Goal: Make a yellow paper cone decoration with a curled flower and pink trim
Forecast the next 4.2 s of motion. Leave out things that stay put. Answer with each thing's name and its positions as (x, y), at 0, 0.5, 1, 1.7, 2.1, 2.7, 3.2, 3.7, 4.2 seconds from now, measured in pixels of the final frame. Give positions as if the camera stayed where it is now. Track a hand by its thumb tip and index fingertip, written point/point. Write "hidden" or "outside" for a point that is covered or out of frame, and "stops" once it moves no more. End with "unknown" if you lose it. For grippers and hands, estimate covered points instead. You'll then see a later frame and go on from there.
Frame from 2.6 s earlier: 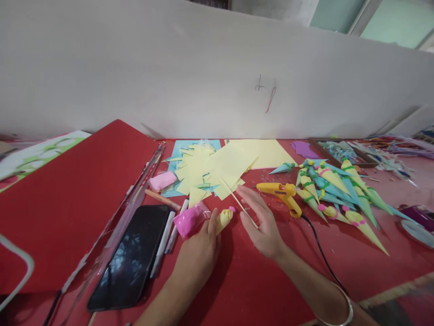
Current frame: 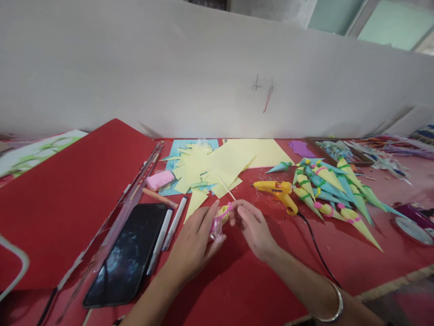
bright pink clay packet: (216, 227) (211, 232) (207, 236) (196, 221) (201, 224) (206, 221) (209, 226) (198, 219) (195, 216)
small pink clay piece: (231, 207) (225, 220) hidden hidden hidden hidden (222, 216) (230, 210) (222, 229)
left hand: (219, 230)/(221, 203) (212, 229)/(222, 218) (213, 230)/(222, 220) (203, 213)/(206, 212) (210, 226)/(211, 203) (207, 225)/(214, 205) (212, 228)/(219, 207) (198, 222)/(201, 202) (228, 230)/(226, 238)
right hand: (235, 209)/(231, 211) (224, 224)/(227, 223) (224, 220)/(217, 217) (223, 221)/(215, 222) (223, 222)/(220, 221) (222, 223)/(216, 217) (223, 220)/(217, 220) (231, 210)/(227, 209) (222, 230)/(212, 233)

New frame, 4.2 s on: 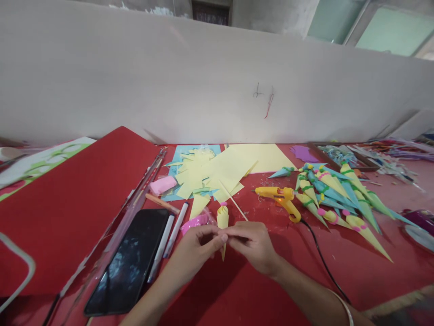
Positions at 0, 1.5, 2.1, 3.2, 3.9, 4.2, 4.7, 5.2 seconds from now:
small pink clay piece: (224, 235) (231, 217) (233, 209) (232, 217) (231, 215) (227, 212) stops
left hand: (230, 237)/(229, 245) (220, 220)/(215, 233) (212, 214)/(206, 238) (222, 235)/(227, 239) (233, 254)/(238, 258) stops
right hand: (224, 237)/(214, 240) (233, 213)/(230, 212) (239, 212)/(236, 205) (232, 215)/(230, 216) (232, 213)/(230, 211) (229, 212)/(225, 213) stops

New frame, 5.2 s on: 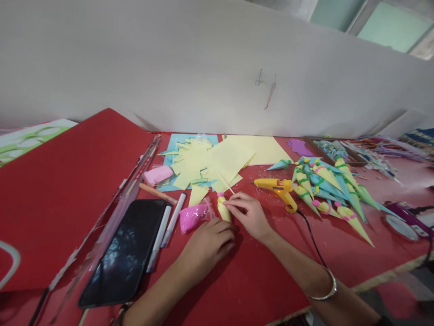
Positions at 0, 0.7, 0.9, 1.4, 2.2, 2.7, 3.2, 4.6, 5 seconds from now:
small pink clay piece: (225, 204) (225, 205) (225, 205) (222, 206) (218, 208) (222, 206) (226, 211) (229, 212) (230, 214)
left hand: (234, 243)/(236, 248) (233, 243)/(236, 248) (231, 232)/(238, 238) (218, 218)/(217, 231) (225, 230)/(222, 246) (227, 225)/(220, 219) (230, 223)/(229, 216) (233, 225)/(229, 216) (232, 226)/(229, 218)
right hand: (228, 205)/(220, 205) (230, 209)/(222, 209) (232, 208)/(223, 207) (225, 223)/(219, 210) (228, 208)/(227, 210) (226, 211)/(227, 215) (234, 206)/(229, 205) (233, 213)/(230, 211) (233, 214)/(231, 211)

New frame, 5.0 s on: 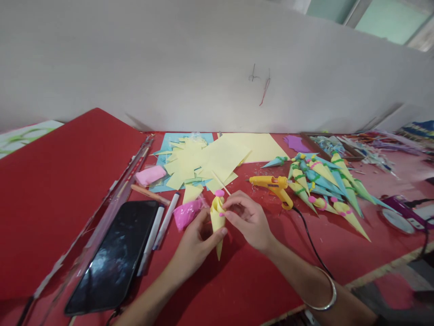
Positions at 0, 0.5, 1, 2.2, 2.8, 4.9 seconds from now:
yellow paper cone with curled flower: (218, 221) (219, 221) (225, 214) (227, 221) stops
bright pink clay packet: (188, 214) (188, 214) (188, 214) (210, 222) (206, 225) (184, 217)
small pink clay piece: (221, 215) (223, 217) (229, 205) hidden hidden (221, 212)
left hand: (225, 227)/(223, 218) (226, 228)/(223, 220) (210, 217)/(207, 207) (216, 227)/(217, 205) (218, 229)/(220, 203) unknown
right hand: (225, 214)/(223, 211) (223, 216)/(232, 209) (225, 208)/(227, 189) (219, 218)/(210, 216) (217, 220)/(212, 218) (232, 201)/(225, 199)

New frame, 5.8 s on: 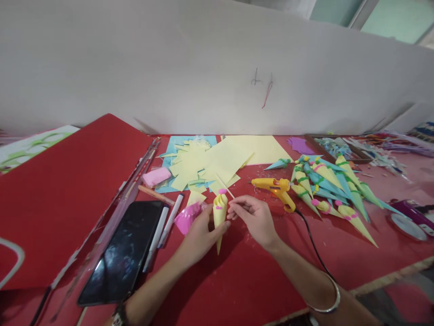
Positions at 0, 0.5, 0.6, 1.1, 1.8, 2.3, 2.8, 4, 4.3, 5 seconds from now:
yellow paper cone with curled flower: (219, 217) (218, 216) (217, 215) (211, 212) (216, 215) stops
small pink clay piece: (218, 207) (217, 208) (216, 208) (207, 207) hidden hidden hidden hidden hidden hidden
small pink clay piece: (231, 209) (234, 196) (234, 194) (225, 196) (222, 200) hidden hidden hidden (242, 226) (242, 232)
left hand: (228, 220)/(226, 213) (228, 221)/(226, 210) (228, 221)/(225, 209) (222, 216)/(219, 205) (215, 214)/(209, 193) (214, 212)/(218, 205) (209, 207)/(212, 208) (219, 214)/(227, 216) (242, 230)/(248, 227) (243, 235)/(249, 230)
right hand: (231, 205)/(230, 206) (240, 195)/(234, 193) (241, 194)/(233, 194) (239, 196)/(225, 196) (254, 185)/(223, 197) (251, 192)/(215, 200) (250, 199)/(225, 183) (256, 192)/(223, 183) (249, 202)/(224, 186) (245, 211)/(227, 186)

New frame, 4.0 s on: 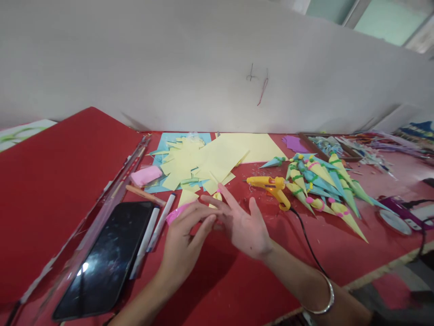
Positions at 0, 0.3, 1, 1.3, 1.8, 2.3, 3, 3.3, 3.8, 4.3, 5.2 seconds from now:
yellow paper cone with curled flower: (215, 201) (215, 201) (215, 201) (215, 201) (215, 201) (214, 206) (211, 211) (212, 214) (220, 220) stops
small pink clay piece: hidden hidden hidden hidden hidden hidden (208, 204) (211, 207) (219, 212) (216, 212) (219, 210)
small pink clay piece: hidden (236, 228) (237, 233) (229, 227) (218, 218) (229, 202) (232, 199) (228, 201) (224, 209) (220, 210) (223, 210)
left hand: (212, 216)/(221, 217) (237, 231)/(243, 228) (237, 237)/(244, 232) (231, 234)/(232, 237) (217, 218)/(225, 221) (216, 213)/(211, 197) (214, 214)/(207, 189) (216, 217)/(214, 194) (221, 224)/(222, 201) stops
right hand: (251, 191)/(217, 182) (244, 203)/(218, 186) (240, 212)/(221, 185) (239, 214)/(221, 187) (222, 221)/(212, 219) (232, 201)/(226, 197) (234, 197)/(230, 193) (229, 202)/(228, 196) (224, 210)/(220, 208) (224, 210)/(217, 209) (220, 214)/(223, 201)

